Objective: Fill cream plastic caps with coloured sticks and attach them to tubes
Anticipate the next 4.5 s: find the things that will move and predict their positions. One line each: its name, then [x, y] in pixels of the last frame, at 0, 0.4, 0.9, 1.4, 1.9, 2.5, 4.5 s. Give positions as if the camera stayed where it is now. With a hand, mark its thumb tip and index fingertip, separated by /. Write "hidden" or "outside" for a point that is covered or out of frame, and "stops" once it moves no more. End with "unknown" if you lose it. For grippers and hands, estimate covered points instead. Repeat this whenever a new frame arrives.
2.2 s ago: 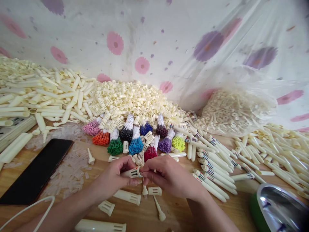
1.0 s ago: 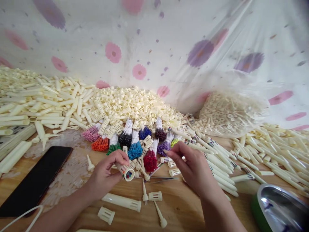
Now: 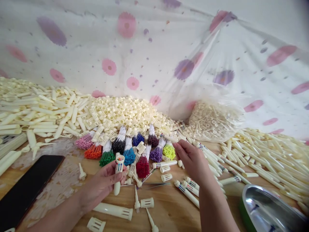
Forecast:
cream slotted pen tube: [118, 175] [117, 172] [116, 172] [116, 175] [116, 172] [116, 173] [153, 228]
bundle of purple sticks: [157, 151] [157, 151] [156, 151] [164, 154] stops
bundle of dark brown sticks: [153, 138] [153, 138] [153, 138] [153, 138] [153, 138] [157, 135] [153, 156]
left hand: [125, 173]/[125, 169] [123, 168]/[123, 167] [121, 167]/[124, 166] [117, 166]/[127, 163] [120, 163]/[125, 155] [123, 167]/[125, 161] [160, 231]/[157, 224]
right hand: [173, 144]/[179, 157] [171, 140]/[175, 151] [154, 154]/[152, 150] [168, 157]/[161, 155] [163, 149]/[163, 148] [161, 130]/[161, 126] [158, 161]/[159, 166]

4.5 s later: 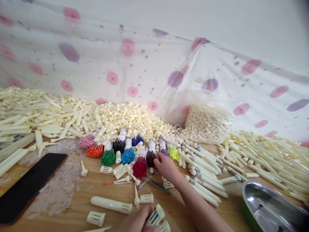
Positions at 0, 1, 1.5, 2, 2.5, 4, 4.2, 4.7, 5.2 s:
cream slotted pen tube: [153, 220] [119, 167] [122, 177] [123, 177] [124, 179] [121, 177] [121, 178] [121, 180] [122, 181]
teal tweezers: [159, 186] [159, 186] [159, 186] [159, 186] hidden [154, 172] [149, 174] [142, 181] [142, 182]
white stick with dark brown tip: hidden [148, 160] [143, 170] [140, 171] hidden hidden hidden hidden hidden
left hand: [159, 219]/[156, 218] [125, 168]/[124, 169] [126, 178]/[129, 176] [126, 180]/[129, 178] [129, 182]/[132, 180] [125, 179]/[125, 174] [123, 180]/[123, 175] [122, 182]/[122, 179] [124, 184]/[125, 179]
right hand: [157, 160]/[158, 164] [160, 154]/[164, 165] [149, 163]/[155, 172] [144, 163]/[148, 174] [139, 165]/[141, 176] [156, 168]/[154, 171] [150, 170]/[148, 175] [144, 178]/[142, 183] [148, 177]/[146, 188]

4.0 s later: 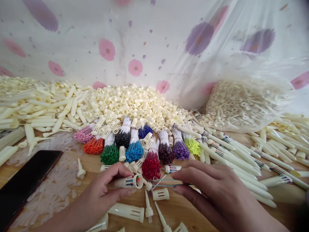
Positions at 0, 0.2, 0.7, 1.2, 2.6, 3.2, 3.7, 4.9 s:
cream slotted pen tube: [125, 183] [124, 186] [124, 190] [126, 190] [126, 185] [121, 175] stops
teal tweezers: [173, 186] [165, 189] [155, 201] [155, 202] [156, 180] [170, 186] [180, 190] [180, 190]
left hand: [130, 187]/[129, 179] [127, 187]/[127, 183] [126, 190]/[125, 189] [129, 193]/[130, 188] [130, 188]/[130, 183] [130, 178]/[121, 175] [134, 178]/[124, 175] [130, 178]/[123, 173]
right hand: [178, 183]/[173, 185] [167, 185]/[164, 190] [158, 200]/[154, 202] [164, 198]/[161, 210] [153, 184]/[150, 190] [178, 185]/[182, 191] [180, 141]/[183, 144] [192, 147]/[195, 154]

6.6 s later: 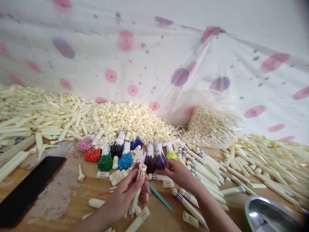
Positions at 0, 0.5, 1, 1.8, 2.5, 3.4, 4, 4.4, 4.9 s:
cream slotted pen tube: [138, 187] [119, 156] [117, 158] [120, 159] [113, 155] [109, 152] [109, 152] [110, 151] [117, 154]
teal tweezers: [160, 197] [160, 197] [160, 197] [160, 197] hidden [140, 149] [138, 153] [139, 153] [141, 155]
white stick with purple tip: hidden [152, 152] [144, 159] hidden hidden hidden hidden hidden hidden
left hand: [146, 175]/[147, 184] [122, 158]/[124, 156] [120, 161]/[124, 156] [124, 162]/[127, 160] [119, 158]/[115, 155] [116, 152]/[111, 150] [116, 151]/[110, 150] [117, 151]/[112, 151] [120, 155]/[126, 152]
right hand: [166, 169]/[169, 173] [166, 156]/[174, 171] [153, 157]/[162, 166] [134, 150]/[136, 165] [145, 193]/[146, 193] [136, 150]/[135, 148] [132, 152]/[134, 156] [133, 152]/[134, 158] [136, 152]/[138, 159]

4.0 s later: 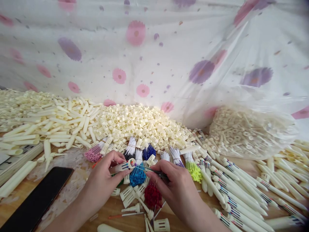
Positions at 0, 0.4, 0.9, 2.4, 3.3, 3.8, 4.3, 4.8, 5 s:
cream slotted pen tube: [120, 168] [120, 167] [129, 172] [121, 168] [123, 169] [125, 171] [125, 166] [127, 169] [127, 169]
teal tweezers: [156, 173] [157, 172] [160, 174] [173, 220] stops
white stick with yellow-green tip: hidden hidden hidden hidden hidden hidden [163, 164] [159, 169] [158, 170]
left hand: [128, 167]/[120, 166] [129, 167]/[123, 166] [133, 174]/[139, 168] [130, 167]/[123, 165] [131, 169]/[125, 167] [132, 171]/[126, 168] [130, 168]/[131, 163] [129, 170]/[139, 161] [127, 171]/[139, 162]
right hand: [149, 171]/[150, 175] [150, 171]/[151, 178] [153, 171]/[156, 180] [171, 171]/[174, 175] [197, 165]/[194, 170] [209, 175]/[212, 183] [182, 167]/[187, 178] [178, 169]/[186, 180] [178, 169]/[186, 180]

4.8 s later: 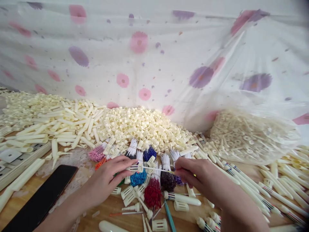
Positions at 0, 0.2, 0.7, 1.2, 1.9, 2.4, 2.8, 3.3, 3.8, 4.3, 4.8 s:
cream slotted pen tube: [128, 168] [128, 168] [130, 172] [130, 175] [130, 171] [130, 171] [129, 170] [126, 168] [127, 170] [126, 173] [125, 176]
white stick with yellow-green tip: [158, 169] [158, 170] [154, 174] [153, 177] hidden hidden hidden hidden hidden hidden hidden
left hand: [130, 169]/[140, 162] [129, 170]/[140, 162] [131, 172]/[142, 165] [131, 176]/[141, 169] [133, 174]/[141, 167] [133, 174]/[139, 166] [134, 173]/[141, 168] [132, 170]/[136, 164] [135, 175]/[132, 168] [127, 176]/[127, 174] [133, 181]/[129, 175]
right hand: [177, 169]/[184, 181] [177, 170]/[184, 181] [167, 173]/[173, 182] [164, 175]/[172, 184] [152, 167]/[153, 170] [148, 173]/[141, 173] [146, 172]/[139, 173] [138, 171]/[136, 171] [140, 173]/[136, 171] [145, 176]/[134, 180] [139, 191]/[132, 183]

